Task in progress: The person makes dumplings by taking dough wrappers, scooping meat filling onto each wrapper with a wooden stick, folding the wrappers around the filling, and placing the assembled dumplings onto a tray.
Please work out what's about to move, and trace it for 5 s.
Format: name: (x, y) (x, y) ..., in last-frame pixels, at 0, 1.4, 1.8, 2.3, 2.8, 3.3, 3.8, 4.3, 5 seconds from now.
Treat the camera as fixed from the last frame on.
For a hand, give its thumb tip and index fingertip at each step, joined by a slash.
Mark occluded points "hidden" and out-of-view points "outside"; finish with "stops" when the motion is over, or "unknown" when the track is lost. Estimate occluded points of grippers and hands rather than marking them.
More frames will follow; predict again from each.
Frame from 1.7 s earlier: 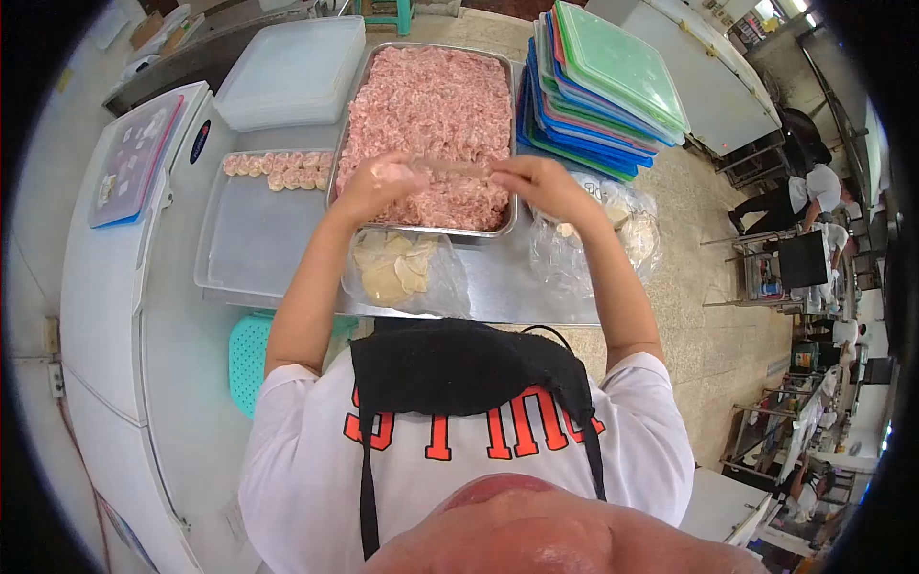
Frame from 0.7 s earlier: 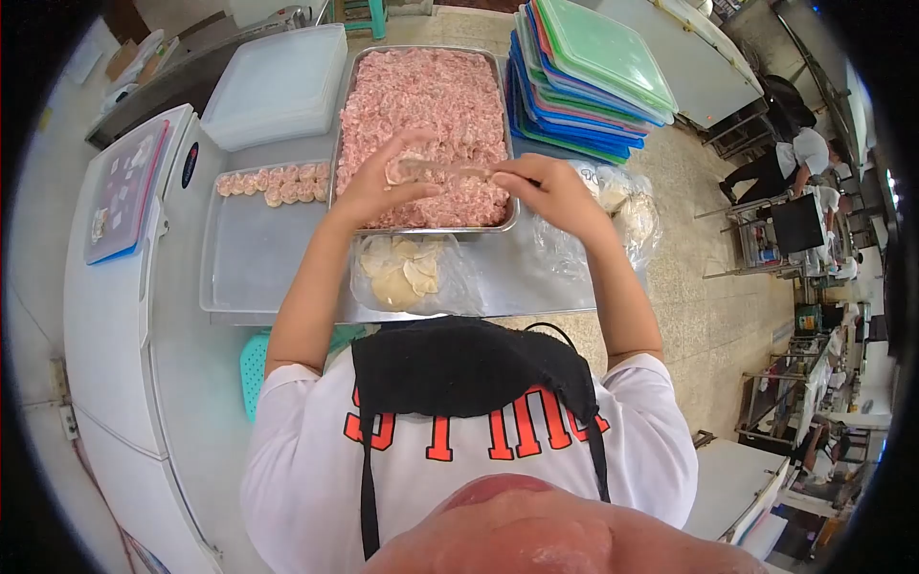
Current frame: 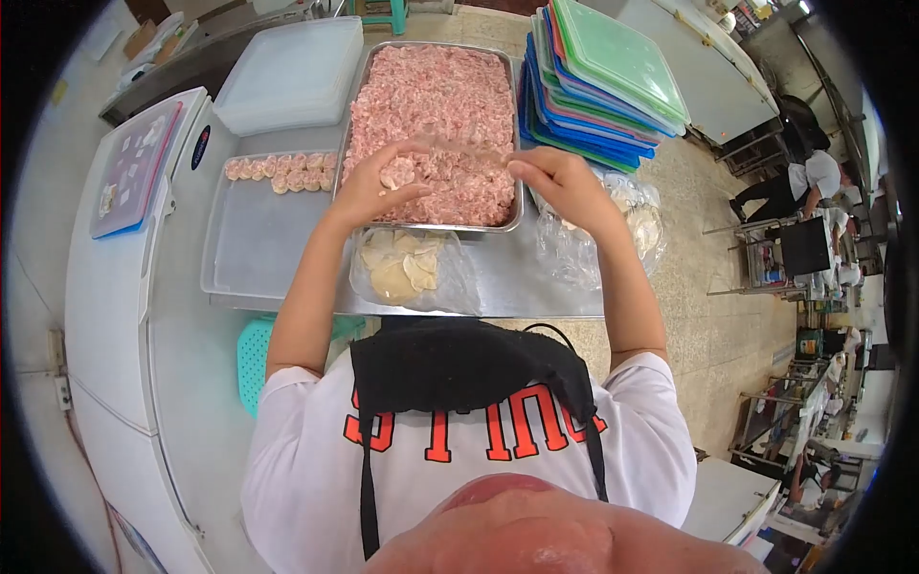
wooden stick: (478, 155) (474, 187) (455, 176) (453, 168) (493, 165) (446, 186) (441, 171) (452, 175) (454, 179)
meat dumpling in dough wrapper: (398, 172) (366, 161) (405, 165) (407, 166) (413, 169) (413, 172) (344, 159) (268, 188) (261, 178)
left hand: (427, 187)/(421, 154) (389, 158)/(382, 150) (435, 185)/(431, 152) (434, 182)/(425, 165) (437, 184)/(427, 155) (427, 187)/(421, 157) (369, 163)/(367, 148) (280, 193)/(261, 171) (269, 181)/(248, 154)
right hand: (515, 166)/(512, 160) (493, 184)/(502, 198) (488, 185)/(487, 174) (489, 183)/(489, 172) (531, 181)/(532, 175) (491, 197)/(493, 182) (475, 188)/(471, 173) (479, 198)/(481, 186) (480, 202)/(484, 192)

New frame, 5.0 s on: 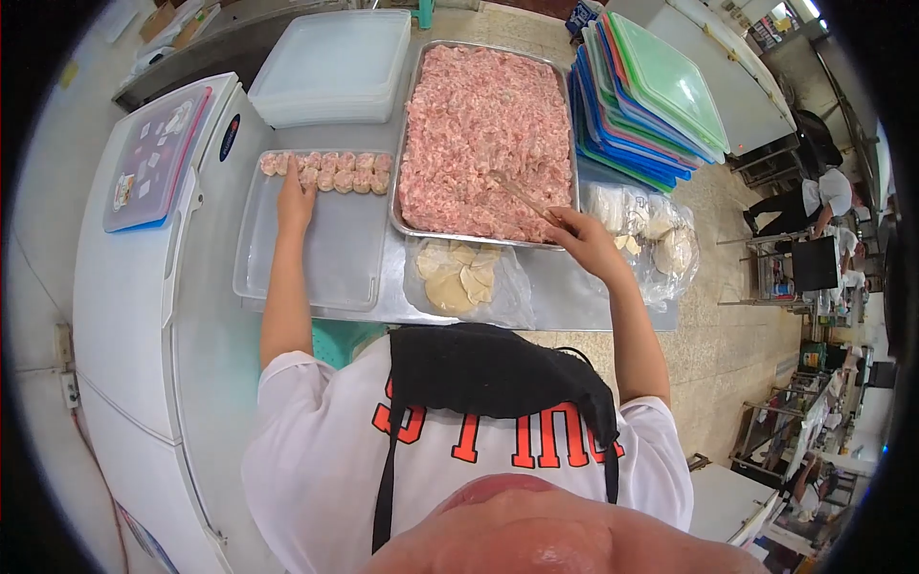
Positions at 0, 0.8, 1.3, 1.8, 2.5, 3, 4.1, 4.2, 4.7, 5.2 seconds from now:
wooden stick: (526, 198) (554, 200) (556, 216) (541, 223) (532, 204) (559, 191) (550, 186) (537, 185) (528, 198) (519, 195)
meat dumpling in dough wrapper: hidden hidden (468, 279) (477, 278) (481, 261) (493, 251) (483, 185) (487, 181) (471, 179) (469, 171)
left hand: (313, 179)/(290, 149) (485, 266)/(488, 251) (469, 266)/(467, 255) (475, 282)/(477, 270) (474, 242)/(474, 250) (489, 249)/(479, 242) (488, 179)/(489, 159) (477, 163)/(480, 153) (425, 150)/(463, 136) (421, 139)/(461, 137)
right hand: (552, 224)/(553, 213) (572, 201)/(577, 205) (570, 222)/(573, 224) (565, 224)/(563, 233) (552, 204)/(558, 216) (579, 193)/(586, 199) (565, 194)/(553, 207) (553, 195)/(539, 200) (564, 214)/(565, 206) (556, 211)/(549, 192)

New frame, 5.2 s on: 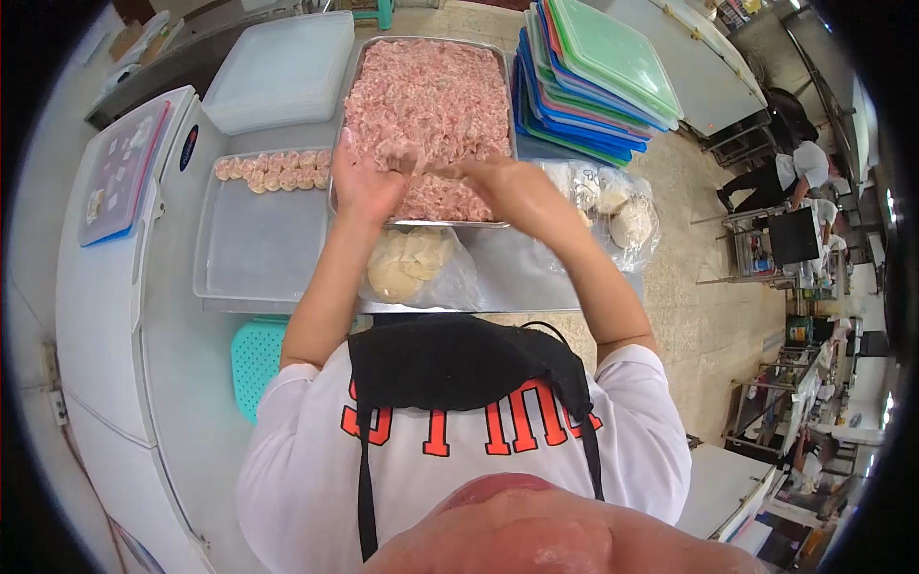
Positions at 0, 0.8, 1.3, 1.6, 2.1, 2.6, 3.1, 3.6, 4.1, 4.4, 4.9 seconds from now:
wooden stick: (435, 169) (444, 157) (480, 162) (441, 180) (451, 176) (461, 172) (453, 166) (447, 159) (455, 157) (493, 148) (480, 182)
meat dumpling in dough wrapper: (391, 154) (404, 159) (397, 168) (405, 174) (406, 175) (407, 171) (318, 171) (230, 185) (241, 180) stops
left hand: (341, 127)/(383, 122) (428, 170)/(419, 153) (413, 185)/(403, 129) (421, 185)/(418, 159) (431, 186)/(426, 162) (421, 183)/(417, 157) (340, 185)/(325, 161) (239, 188)/(212, 169) (250, 185)/(240, 169) (256, 181)/(245, 162) (442, 261)/(449, 248)
right hand: (474, 181)/(468, 163) (485, 175)/(479, 155) (511, 182)/(509, 170) (485, 195)/(475, 178) (495, 194)/(486, 178) (507, 181)/(504, 166) (494, 186)/(489, 170) (477, 179)/(477, 169) (478, 185)/(481, 169) (524, 156)/(525, 157) (492, 190)/(498, 194)

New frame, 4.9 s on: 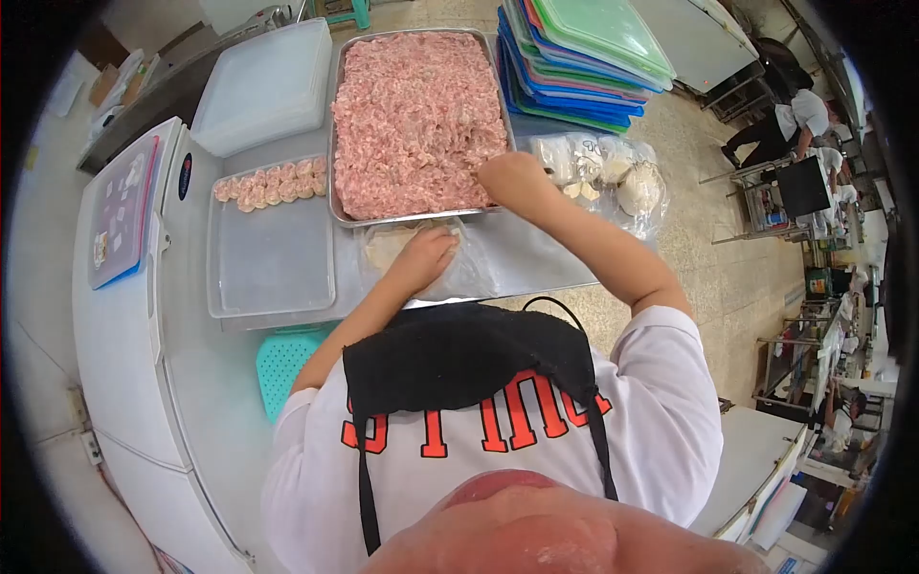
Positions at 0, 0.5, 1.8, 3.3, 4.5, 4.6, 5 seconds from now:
wooden stick: (478, 168) (489, 201) (480, 151) (462, 148) (448, 184) (446, 169) (457, 156)
meat dumpling in dough wrapper: hidden (438, 241) (403, 170) (397, 156) (413, 182) (406, 175) (401, 167)
left hand: (451, 251)/(457, 237) (436, 228)/(439, 228) (401, 154)/(396, 170) (399, 154)/(395, 125) (435, 199)/(420, 156) (428, 188)/(411, 157) (426, 177)/(413, 128)
right hand: (491, 174)/(498, 177) (503, 202)/(516, 202) (483, 140)/(484, 167) (495, 164)/(490, 166) (489, 198)/(478, 183) (491, 188)/(486, 168) (510, 174)/(500, 159)

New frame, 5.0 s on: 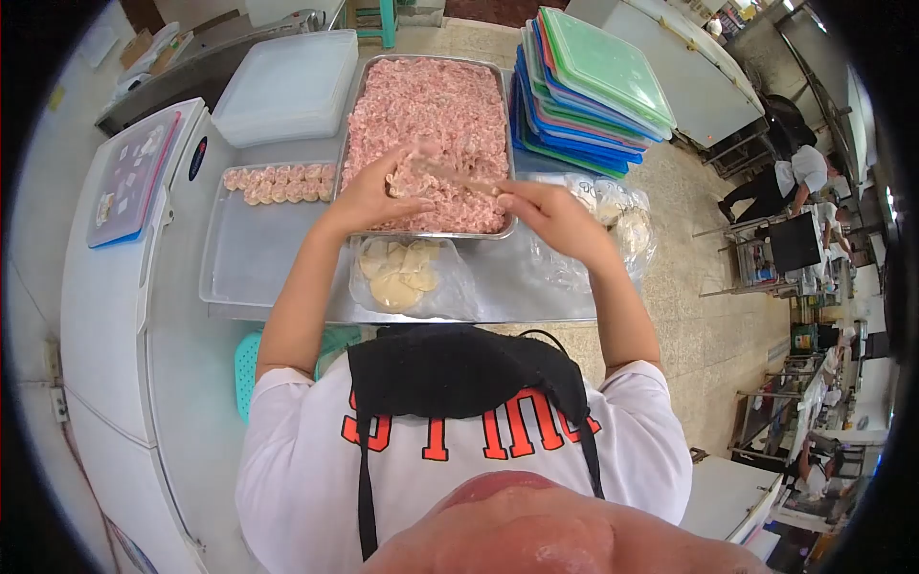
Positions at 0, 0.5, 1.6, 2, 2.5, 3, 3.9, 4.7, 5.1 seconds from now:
wooden stick: (459, 178) (436, 190) (433, 198) (430, 183) (474, 160) (467, 156) (483, 202) (487, 231) (493, 178)
meat dumpling in dough wrapper: (408, 179) (403, 189) (399, 194) (376, 187) (235, 208) (236, 193) stops
torn dough wrapper piece: hidden hidden hidden hidden hidden hidden hidden (406, 249) (452, 278)
left hand: (428, 194)/(423, 147) (426, 199)/(415, 187) (426, 210)/(420, 180) (401, 199)/(391, 178) (247, 209)/(230, 194) (244, 193)/(219, 177) (415, 262)/(420, 248) (392, 245)/(405, 241) (456, 278)/(457, 265)
right hand: (505, 200)/(498, 186) (477, 209)/(475, 196) (477, 214)/(469, 198) (481, 189)/(473, 172) (506, 182)/(502, 172) (488, 168)/(488, 165) (504, 208)/(509, 210) (502, 231)/(511, 233) (510, 179)/(521, 186)

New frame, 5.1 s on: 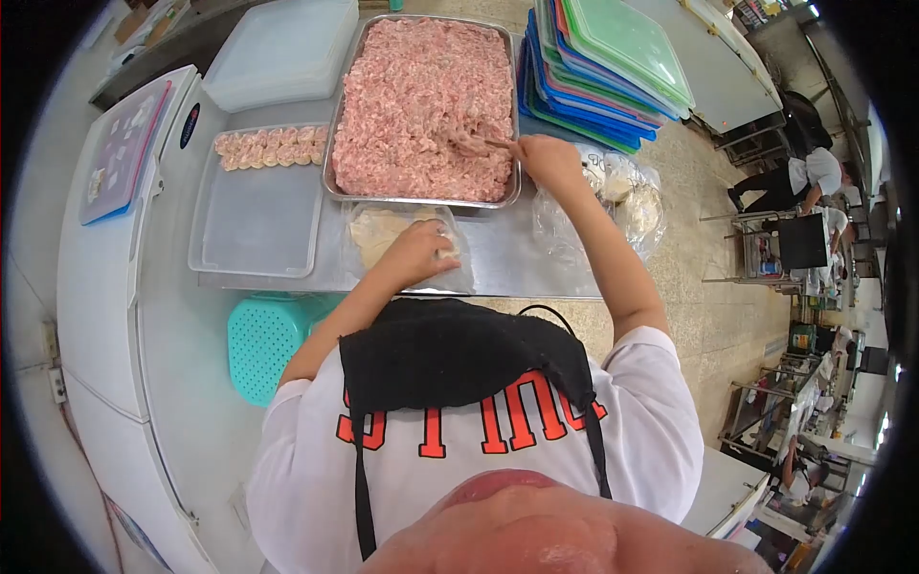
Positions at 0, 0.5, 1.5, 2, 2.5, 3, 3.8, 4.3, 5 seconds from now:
wooden stick: (495, 143) (495, 165) (470, 183) (482, 175) (450, 148) (447, 130) (447, 128) (475, 112) (456, 120)
round dough wrapper: hidden hidden (414, 246) (404, 209) (429, 161) (409, 157) (418, 152) (409, 151) (426, 159)
left hand: (450, 248)/(453, 234) (421, 223)/(421, 213) (414, 247)/(415, 237) (400, 198)/(408, 197) (414, 166)/(429, 173) (394, 158)/(399, 151) (396, 158)/(392, 145) (392, 143)/(390, 135) (416, 148)/(430, 107)
right hand: (514, 145)/(525, 154) (510, 168)/(520, 172) (486, 185)/(496, 186) (494, 174)/(510, 182) (439, 160)/(436, 160) (434, 148)/(442, 159) (433, 148)/(436, 149) (474, 124)/(475, 138) (449, 142)/(449, 146)

